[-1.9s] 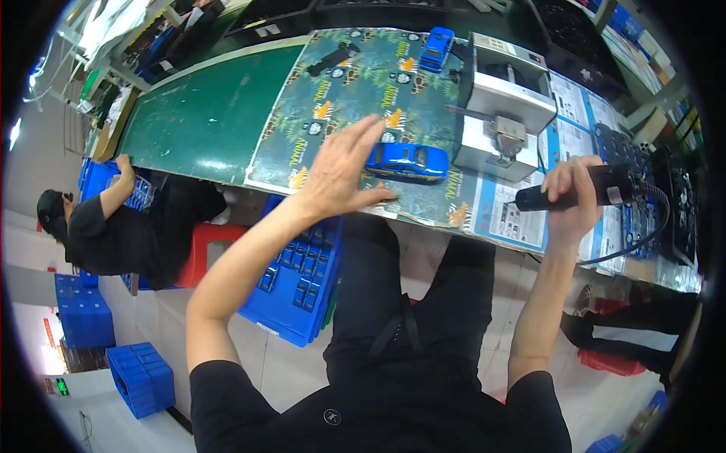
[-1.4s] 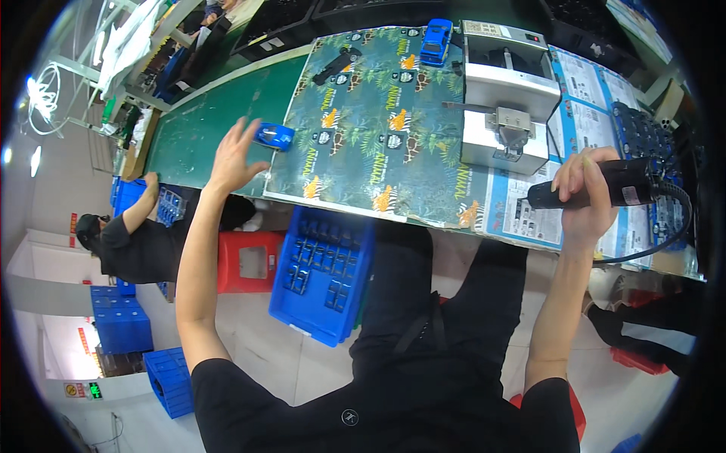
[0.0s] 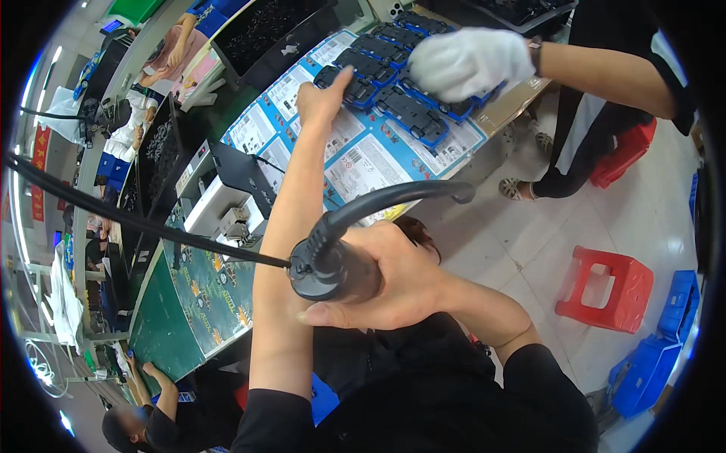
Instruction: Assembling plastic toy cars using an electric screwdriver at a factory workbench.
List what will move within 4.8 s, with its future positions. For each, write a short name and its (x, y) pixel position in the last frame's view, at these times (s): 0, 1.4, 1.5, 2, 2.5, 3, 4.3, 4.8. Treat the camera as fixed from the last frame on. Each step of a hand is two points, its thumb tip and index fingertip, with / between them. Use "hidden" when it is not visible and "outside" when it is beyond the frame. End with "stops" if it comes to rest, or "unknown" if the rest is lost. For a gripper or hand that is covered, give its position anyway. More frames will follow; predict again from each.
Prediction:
black electric screwdriver: (335, 272) (182, 251) (184, 260) (198, 294) (207, 305) (176, 229) (200, 313) (213, 301)
blue toy car: (344, 86) (245, 304) (245, 304) (237, 311) (231, 317) (208, 310) (189, 328) (186, 333)
left hand: (336, 74)/(315, 94) (250, 278)/(249, 269) (252, 276)/(251, 267) (253, 276)/(253, 268) (258, 274)/(254, 265) (234, 281)/(223, 265) (236, 277)/(228, 265) (199, 298)/(220, 270)
right hand: (315, 324)/(313, 282) (161, 243)/(171, 241) (164, 246)/(172, 245) (184, 292)/(188, 286) (196, 301)/(201, 292) (154, 224)/(159, 216) (198, 326)/(203, 309) (205, 300)/(204, 287)

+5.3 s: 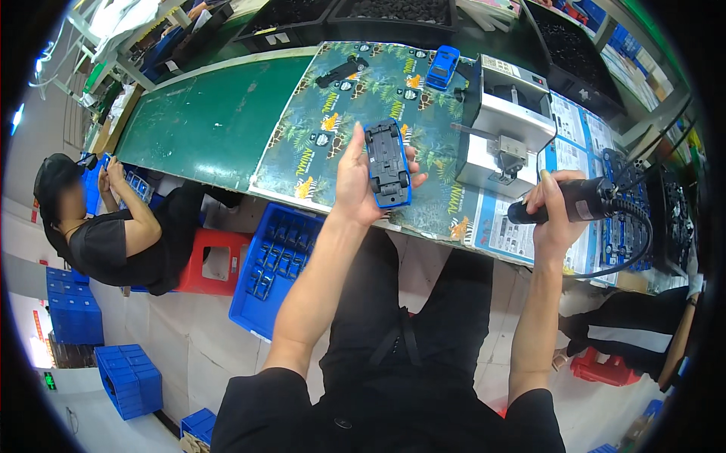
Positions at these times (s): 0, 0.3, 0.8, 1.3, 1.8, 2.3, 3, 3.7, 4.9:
black electric screwdriver: (565, 203) (564, 207) (571, 213) (578, 284) (595, 291) (622, 190) (590, 189) (538, 201) (560, 154)
blue toy car: (387, 164) (361, 162) (138, 143) (138, 143) (138, 143) (138, 143) (138, 143) (138, 143) hidden
blue toy car: hidden hidden hidden (601, 211) (589, 226) (420, 204) (433, 210) (438, 213) (430, 191)
left hand: (355, 129)/(401, 136) (427, 199)/(418, 142) (308, 191)/(303, 141) (577, 192)/(580, 172) (597, 229)/(587, 204) (405, 172)/(420, 171) (447, 189)/(446, 178) (450, 198)/(449, 185) (420, 185)/(412, 157)
right hand: (544, 177)/(552, 180) (550, 182)/(555, 181) (553, 189)/(562, 186) (553, 299)/(557, 270) (564, 295)/(579, 286) (613, 157)/(609, 145) (610, 161)/(593, 159) (494, 170)/(514, 174) (529, 131)/(524, 154)

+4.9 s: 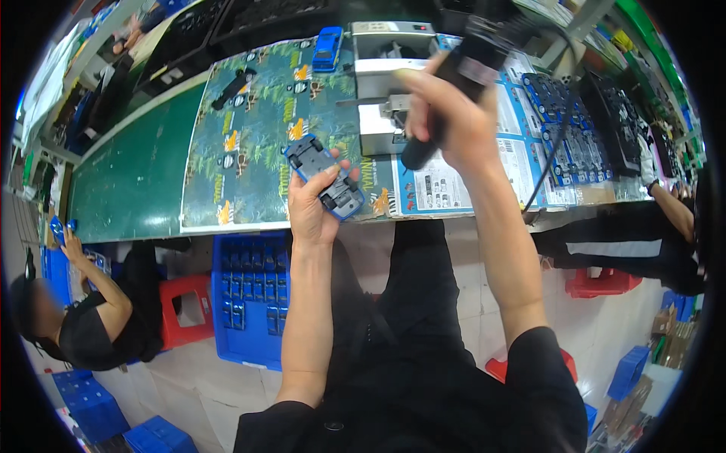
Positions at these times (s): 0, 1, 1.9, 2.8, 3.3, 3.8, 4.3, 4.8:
black electric screwdriver: (456, 91) (432, 167) (509, 161) (531, 230) (557, 239) (568, 145) (462, 63) (447, 135)
blue toy car: (324, 177) (320, 171) (266, 176) (77, 189) stops
blue toy car: hidden hidden hidden (561, 153) (555, 156) (326, 188) (339, 195) (350, 196)
left hand: (332, 171)/(319, 145) (350, 168)/(336, 147) (329, 202)/(321, 151) (517, 149)/(509, 132) (562, 149)/(548, 134) (315, 156)/(328, 158) (348, 170)/(343, 161) (362, 175)/(354, 160)
right hand: (410, 78)/(415, 104) (386, 180)/(405, 170) (499, 142)/(499, 136) (511, 270)/(501, 225) (527, 269)/(543, 229) (554, 112)/(545, 104) (413, 43)/(424, 52) (460, 104)/(435, 101)

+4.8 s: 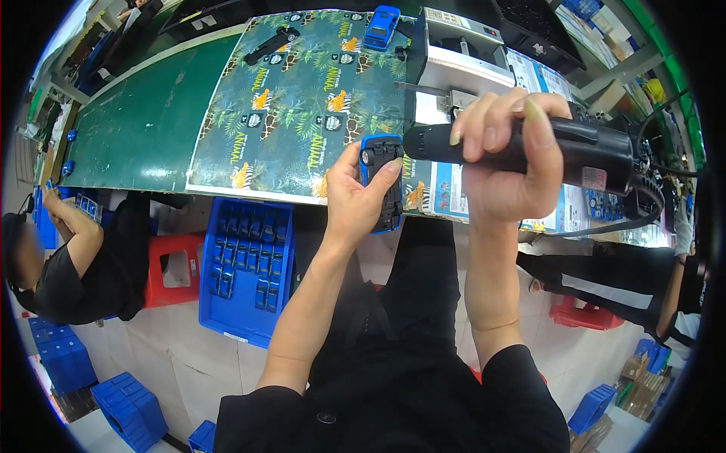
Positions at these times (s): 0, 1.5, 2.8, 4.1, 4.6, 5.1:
black electric screwdriver: (524, 148) (553, 94) (494, 186) (540, 166) (559, 275) (602, 266)
blue toy car: (382, 183) (376, 162) (376, 155) (147, 120) (80, 107) (80, 107)
left hand: (399, 164)/(392, 147) (379, 158)/(366, 122) (386, 153)/(374, 124) (208, 169)/(183, 131) (547, 185)/(541, 163) (586, 190)/(576, 165)
right hand: (543, 123)/(520, 113) (513, 56)/(512, 67) (462, 203)/(462, 174) (537, 139)/(537, 140) (539, 303)/(544, 264) (577, 289)/(587, 260)

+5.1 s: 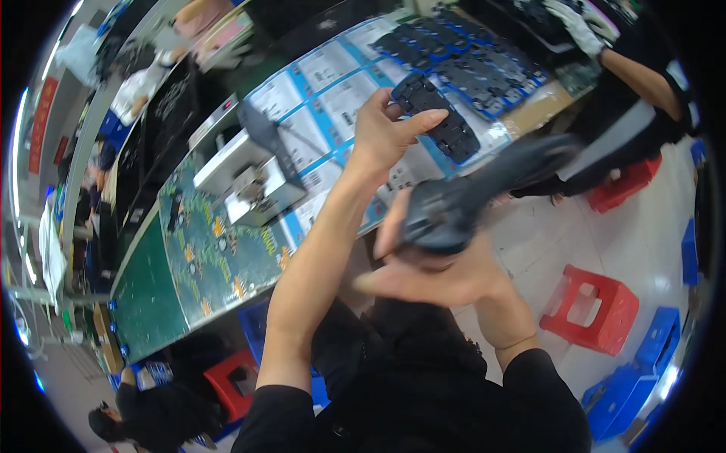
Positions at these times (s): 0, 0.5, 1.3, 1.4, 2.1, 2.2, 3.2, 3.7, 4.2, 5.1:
black electric screwdriver: (437, 221) (250, 171) (195, 221) (189, 240) (206, 258) (206, 258) (218, 196) (211, 267) (215, 279) (340, 173)
blue toy car: (436, 118) (227, 274) (237, 273) (237, 275) (224, 283) (224, 283) (216, 274) (209, 279) (204, 280) (171, 300)
left hand: (433, 115)/(410, 100) (222, 254)/(226, 246) (251, 245)/(252, 236) (253, 246)/(253, 237) (256, 251)/(250, 239) (256, 251)/(251, 239) (253, 249)/(241, 231) (253, 248)/(242, 231) (252, 245)/(244, 231) (224, 297)/(194, 262)
right hand: (373, 291)/(386, 241) (212, 175)/(224, 161) (175, 196)/(180, 203) (173, 214)/(173, 222) (189, 262)/(199, 249) (189, 262)/(200, 249) (194, 190)/(209, 194) (198, 272)/(211, 261) (211, 297)/(216, 277) (327, 147)/(326, 151)

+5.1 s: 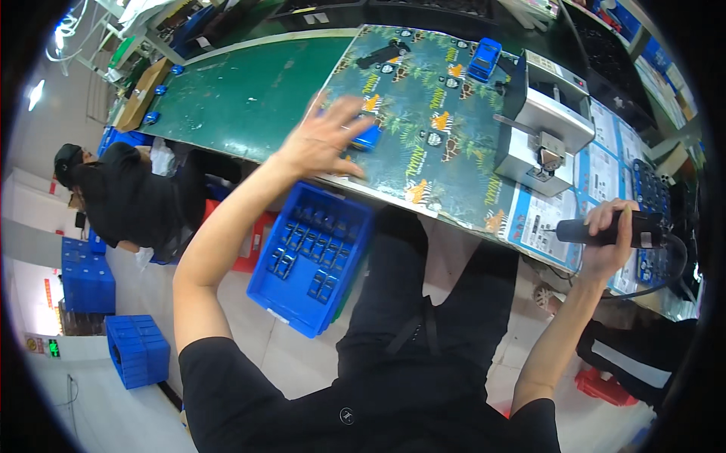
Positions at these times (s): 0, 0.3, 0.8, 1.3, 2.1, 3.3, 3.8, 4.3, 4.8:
black electric screwdriver: (610, 230) (613, 226) (617, 290) (628, 290) (653, 204) (594, 198) (588, 214) (647, 189) (613, 126)
blue toy car: (349, 130) (195, 81) stops
blue toy car: hidden hidden (642, 190) (637, 170) (473, 205) (481, 214) (478, 218) (464, 177) (470, 183)
left hand: (360, 175)/(370, 117) (358, 188)/(357, 139) (624, 190)/(616, 165) (643, 171)/(635, 155) (490, 192)/(485, 180) (502, 202)/(495, 186) (500, 209)/(497, 190) (471, 162)/(471, 150) (484, 188)/(480, 157)
right hand: (624, 212)/(617, 209) (620, 206)/(615, 203) (606, 312)/(607, 280) (620, 312)/(619, 284) (650, 171)/(647, 169) (587, 165)/(584, 165) (567, 191)/(571, 189) (660, 159)/(646, 154) (583, 93)/(584, 104)

